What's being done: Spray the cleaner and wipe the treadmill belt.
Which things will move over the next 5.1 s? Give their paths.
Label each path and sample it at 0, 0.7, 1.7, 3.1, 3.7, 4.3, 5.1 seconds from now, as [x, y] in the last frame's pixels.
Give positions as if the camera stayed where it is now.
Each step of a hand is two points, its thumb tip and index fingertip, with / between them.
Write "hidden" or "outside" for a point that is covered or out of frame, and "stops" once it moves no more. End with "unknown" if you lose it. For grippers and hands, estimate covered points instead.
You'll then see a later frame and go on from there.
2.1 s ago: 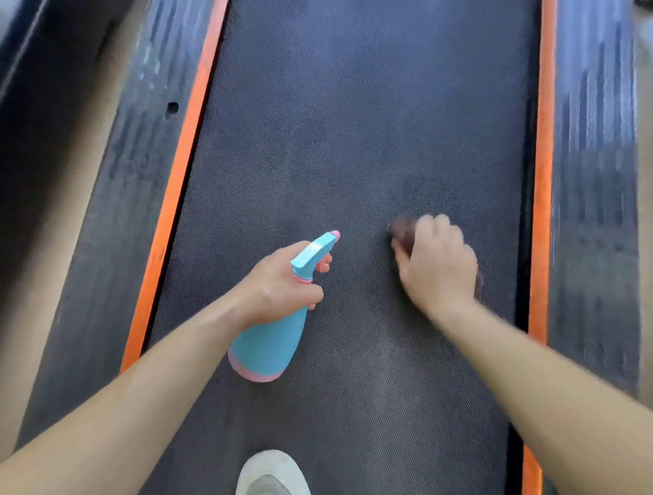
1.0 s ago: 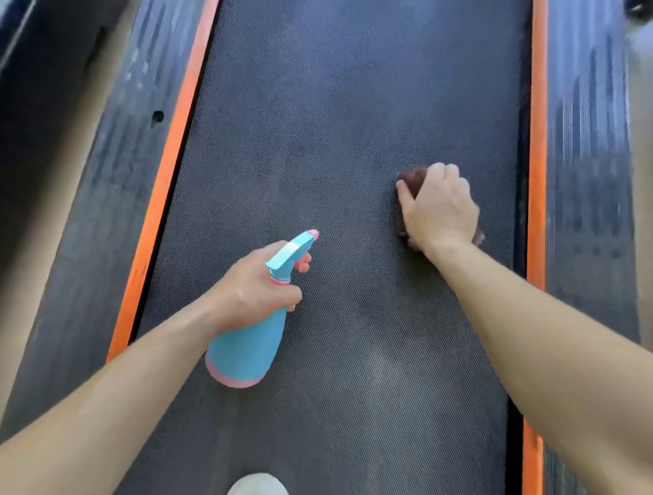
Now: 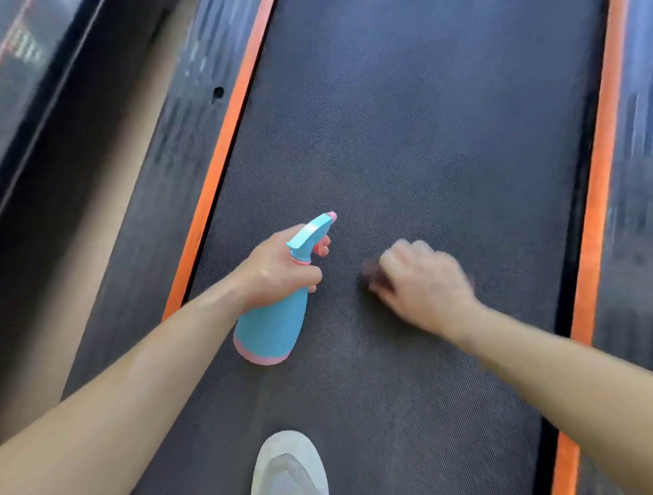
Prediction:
blue and pink spray bottle: [279, 302] [236, 334] [398, 264] [440, 250] [389, 271] [411, 266] [368, 313]
brown cleaning cloth: [403, 281] [391, 214] [501, 287] [576, 224] [578, 219] [525, 265] [461, 310]
left hand: [312, 277]/[331, 245] [272, 310]/[290, 268] [439, 255]/[470, 214] [487, 243]/[506, 215] [435, 261]/[460, 233] [452, 262]/[490, 226] [402, 292]/[442, 241]
right hand: [374, 281]/[396, 267] [362, 202]/[389, 189] [471, 281]/[494, 273] [555, 203]/[576, 202] [563, 190]/[586, 187] [506, 237]/[533, 248] [429, 282]/[454, 294]

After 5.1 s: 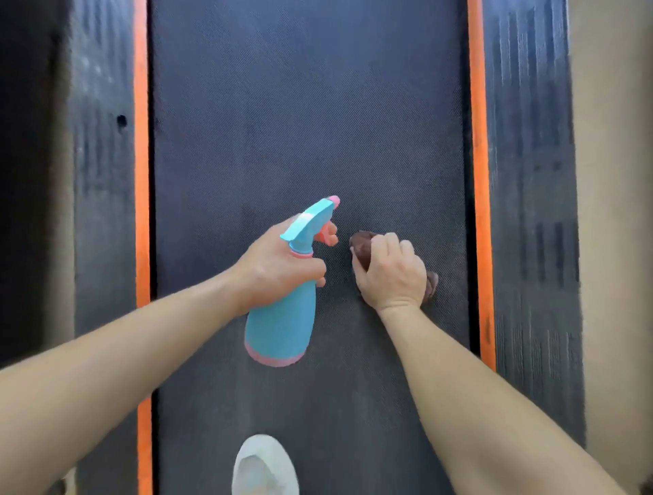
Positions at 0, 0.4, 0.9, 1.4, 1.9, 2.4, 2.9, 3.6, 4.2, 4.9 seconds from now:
blue and pink spray bottle: [286, 296] [291, 294] [323, 342] [320, 353] [304, 340] [322, 323] [307, 328] [292, 322] [262, 333] [260, 339]
brown cleaning cloth: [388, 265] [388, 265] [439, 371] [433, 377] [451, 252] [466, 249] [464, 275] [424, 274] [385, 306] [378, 342]
left hand: [312, 271]/[334, 219] [330, 284]/[352, 243] [368, 339]/[393, 308] [361, 342]/[370, 334] [344, 331]/[366, 306] [360, 316]/[380, 287] [344, 320]/[372, 283] [322, 304]/[352, 273] [296, 319]/[320, 283] [291, 329]/[318, 292]
right hand: [357, 248]/[379, 253] [355, 249]/[378, 253] [421, 351]/[446, 358] [417, 346]/[439, 358] [433, 231]/[457, 237] [459, 234]/[467, 237] [449, 249]/[472, 260] [404, 248]/[428, 256] [360, 287]/[385, 291] [351, 330]/[377, 329]

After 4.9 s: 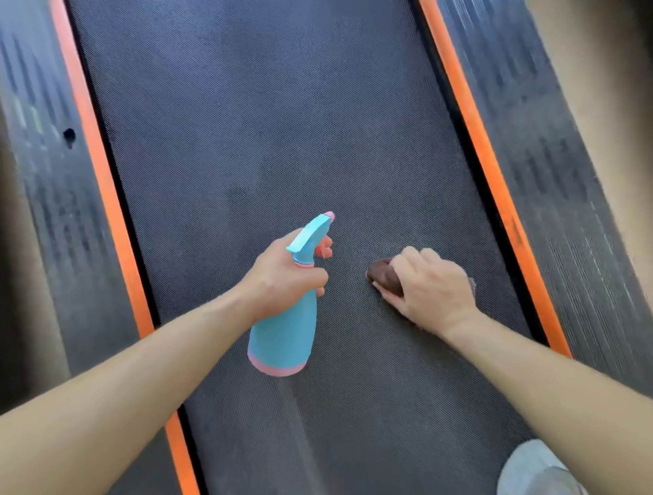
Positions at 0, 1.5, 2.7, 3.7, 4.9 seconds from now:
blue and pink spray bottle: [288, 306] [343, 287] [296, 284] [285, 317] [273, 410]
brown cleaning cloth: [410, 284] [492, 298] [415, 295] [396, 297] [376, 320]
left hand: [320, 282]/[335, 241] [380, 267]/[395, 232] [324, 258]/[342, 218] [308, 287]/[324, 243] [297, 377]/[294, 315]
right hand: [378, 280]/[404, 271] [472, 274]/[499, 284] [377, 297]/[403, 286] [357, 293]/[375, 269] [350, 337]/[355, 302]

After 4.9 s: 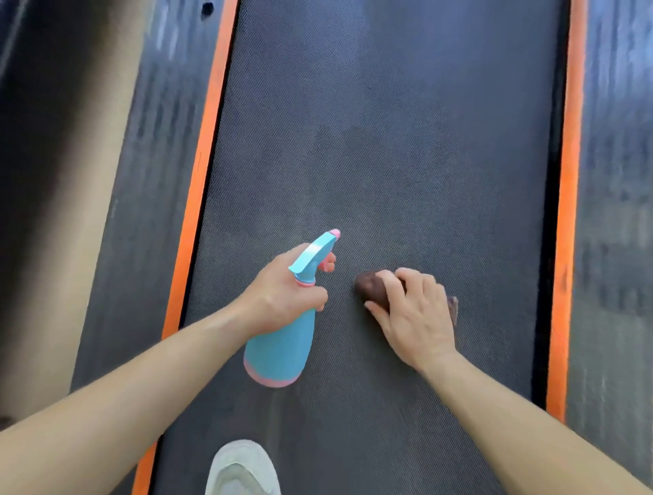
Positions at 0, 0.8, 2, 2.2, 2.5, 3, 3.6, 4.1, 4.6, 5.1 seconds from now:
blue and pink spray bottle: [286, 322] [261, 357] [224, 354] [223, 353] [229, 348] [222, 351] [208, 352] [196, 346] [185, 358] [172, 374]
brown cleaning cloth: [400, 298] [371, 223] [357, 259] [347, 304] [339, 217] [332, 196] [309, 231] [306, 244] [298, 235] [281, 246]
left hand: [323, 302]/[339, 252] [293, 332]/[307, 295] [257, 330]/[273, 289] [257, 327]/[273, 280] [264, 317]/[274, 282] [257, 321]/[268, 288] [237, 315]/[244, 285] [221, 308]/[231, 261] [209, 319]/[215, 263] [202, 336]/[208, 297]
right hand: [370, 302]/[387, 275] [339, 223]/[360, 202] [325, 263]/[346, 240] [316, 312]/[327, 286] [311, 209]/[331, 190] [302, 185]/[326, 170] [279, 228]/[300, 215] [270, 236]/[292, 223] [267, 233]/[289, 218] [248, 247]/[268, 228]

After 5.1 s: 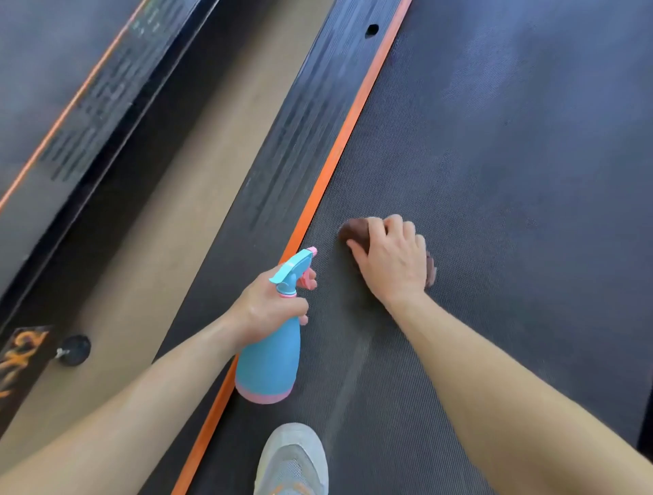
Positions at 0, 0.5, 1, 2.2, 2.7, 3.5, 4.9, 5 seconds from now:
blue and pink spray bottle: [273, 337] [251, 358] [259, 359] [230, 358] [235, 350] [253, 374] [217, 386] [214, 393]
brown cleaning cloth: [384, 250] [357, 228] [393, 293] [330, 343] [324, 351] [366, 342] [338, 280] [343, 264]
left hand: [309, 310]/[316, 276] [281, 327]/[293, 280] [292, 326]/[302, 299] [262, 327]/[268, 292] [264, 318]/[272, 283] [294, 343]/[310, 293] [244, 355]/[254, 305] [242, 364]/[250, 321]
right hand: [355, 242]/[375, 230] [326, 224]/[346, 211] [366, 284]/[387, 267] [303, 350]/[313, 332] [298, 358]/[309, 342] [336, 337]/[354, 322] [308, 270]/[331, 261] [313, 254]/[337, 242]

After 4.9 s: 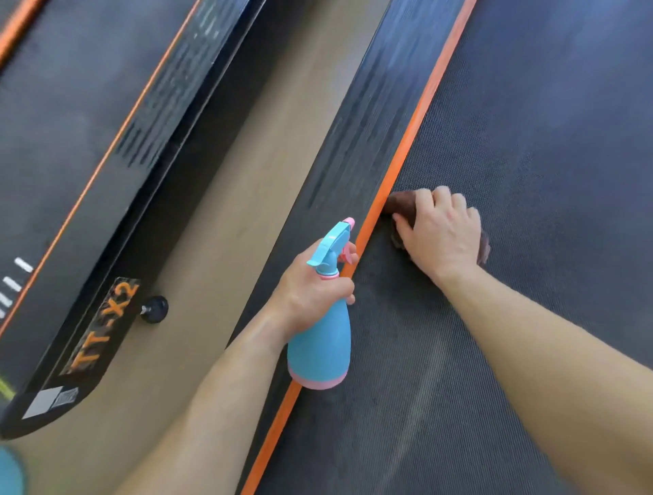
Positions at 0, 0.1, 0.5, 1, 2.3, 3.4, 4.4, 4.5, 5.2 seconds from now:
blue and pink spray bottle: [322, 318] [320, 326] [321, 327] [421, 305] [546, 362] [517, 322] [628, 341] [637, 347] [651, 384]
brown cleaning cloth: [433, 225] [438, 208] [423, 266] [567, 296] outside outside outside outside outside
left hand: [348, 290]/[356, 240] [346, 298]/[352, 256] [359, 299]/[362, 264] [468, 286]/[495, 244] [612, 372]/[619, 348] [562, 315]/[613, 266] outside outside outside
right hand: [400, 215]/[424, 206] [405, 198]/[431, 186] [396, 261]/[416, 246] [540, 278]/[569, 275] outside outside outside outside outside

